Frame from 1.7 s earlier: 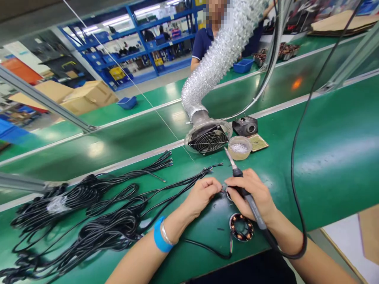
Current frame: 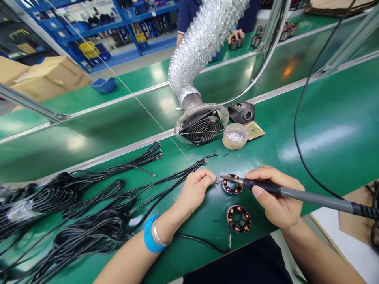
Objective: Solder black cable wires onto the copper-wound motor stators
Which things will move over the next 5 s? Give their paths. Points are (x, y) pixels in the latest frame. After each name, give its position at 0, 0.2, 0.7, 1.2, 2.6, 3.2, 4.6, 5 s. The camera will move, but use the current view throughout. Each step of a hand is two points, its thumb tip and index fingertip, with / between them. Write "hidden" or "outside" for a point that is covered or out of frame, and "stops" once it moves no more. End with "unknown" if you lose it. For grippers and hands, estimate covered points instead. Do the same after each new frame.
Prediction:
soldering iron: (290, 193) (287, 200) (288, 208) (288, 208) (293, 209) (293, 207) (276, 206) (253, 202)
thin solder wire: (142, 106) (142, 106) (143, 106) (143, 105) (134, 106) (135, 107) (136, 109) (142, 104)
left hand: (213, 178)/(214, 182) (213, 179)/(214, 183) (213, 179)/(214, 184) (212, 179)/(214, 183) (214, 184)/(212, 190) (216, 183)/(213, 191) (219, 182)/(214, 192) (220, 187)/(217, 195)
right hand: (254, 183)/(248, 179) (250, 189)/(245, 182) (255, 196)/(250, 186) (254, 197)/(250, 186) (254, 193)/(243, 179) (257, 196)/(250, 190) (251, 187)/(245, 174) (230, 186)/(225, 185)

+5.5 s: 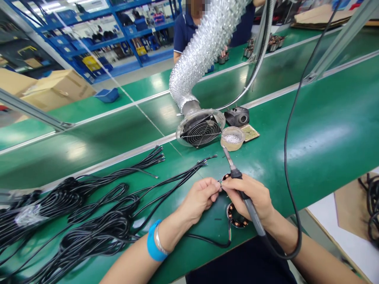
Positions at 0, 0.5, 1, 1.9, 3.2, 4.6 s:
soldering iron: (246, 200) (249, 191) (291, 208) (288, 213) (261, 166) (244, 187)
black power cable: (96, 235) (97, 234) (99, 232) (99, 232) (98, 234) (102, 229)
thin solder wire: (142, 112) (144, 113) (143, 114) (144, 115) (141, 112) (138, 119)
right hand: (230, 187)/(226, 185) (228, 182)/(226, 174) (257, 197)/(248, 182) (257, 202)/(249, 196) (245, 157)/(243, 146) (226, 184)/(222, 174)

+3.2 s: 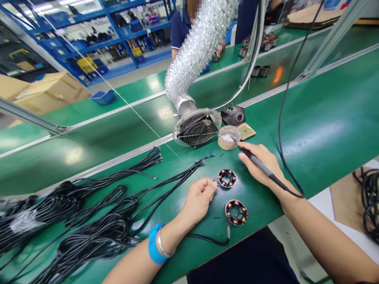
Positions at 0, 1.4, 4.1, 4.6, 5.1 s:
soldering iron: (258, 163) (241, 185) (264, 182) (275, 181) (266, 180)
copper-wound stator: (227, 178) (227, 180) (238, 175) stops
copper-wound stator: (236, 212) (236, 212) (245, 194) stops
black power cable: (95, 237) (98, 233) (116, 226) (112, 225) (106, 223)
black power cable: (203, 237) (203, 237) (116, 240) (108, 245) (94, 254)
thin solder wire: (136, 113) (134, 120) (74, 199) (81, 164) (88, 127)
left hand: (221, 180)/(216, 191) (217, 181)/(216, 187) (104, 228)/(103, 219) unknown
right hand: (242, 155)/(240, 145) (224, 182)/(219, 173) (252, 183)/(242, 177) (255, 183)/(250, 170) (252, 179)/(245, 170)

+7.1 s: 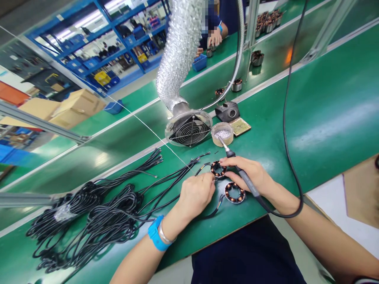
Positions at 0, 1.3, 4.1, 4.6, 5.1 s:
soldering iron: (243, 174) (243, 174) hidden hidden (127, 127)
copper-wound stator: (218, 169) (218, 169) hidden hidden (132, 133)
copper-wound stator: (235, 192) (235, 192) hidden hidden (139, 135)
black power cable: (113, 221) (113, 221) (94, 238) outside (39, 129)
black power cable: (113, 229) (114, 228) (100, 244) outside (46, 131)
thin solder wire: (142, 121) (143, 122) (70, 167) hidden hidden
left hand: (212, 180)/(212, 181) (216, 179)/(217, 182) (89, 244)/(92, 229) unknown

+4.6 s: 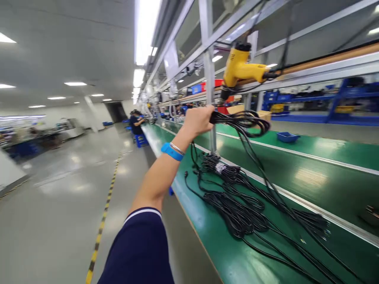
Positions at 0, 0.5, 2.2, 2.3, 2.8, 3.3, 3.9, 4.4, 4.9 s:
copper-wound stator: hidden (320, 176) (306, 167) stops
copper-wound stator: hidden (321, 182) hidden (302, 169) stops
copper-wound stator: hidden hidden (339, 196) (340, 203) outside outside stops
black power cable: (240, 121) (277, 128) (291, 164) stops
black power cable: (243, 126) (278, 130) (292, 167) stops
thin solder wire: hidden hidden hidden hidden outside outside outside outside (367, 191)
left hand: (211, 122)/(209, 116) (261, 125)/(259, 123) (340, 191)/(317, 184) (339, 197)/(315, 192) outside outside outside outside outside

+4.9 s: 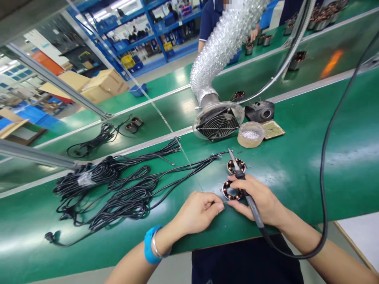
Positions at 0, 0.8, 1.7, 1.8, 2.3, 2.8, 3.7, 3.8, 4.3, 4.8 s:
soldering iron: (249, 199) (257, 196) (241, 206) (234, 211) (239, 202) (236, 199) (289, 219) (299, 217) (295, 205) (293, 206)
black power cable: (121, 205) (121, 205) (116, 209) (116, 209) (114, 211) (113, 214) (123, 209) (123, 210) (124, 208) (125, 207)
thin solder wire: (160, 114) (173, 105) (158, 107) (156, 109) (159, 109) (155, 112) (163, 115) stops
left hand: (225, 208)/(221, 213) (195, 185)/(189, 188) (215, 184)/(215, 191) (214, 184)/(213, 190) (215, 185)/(213, 193) (222, 192)/(221, 198) (220, 182)/(217, 187) stops
right hand: (233, 198)/(232, 187) (241, 200)/(240, 188) (224, 196)/(224, 193) (222, 200)/(221, 196) (220, 191)/(223, 182) (223, 187)/(215, 188) (257, 197)/(247, 180) (264, 199)/(254, 185) (260, 193)/(254, 186) (258, 194)/(253, 187)

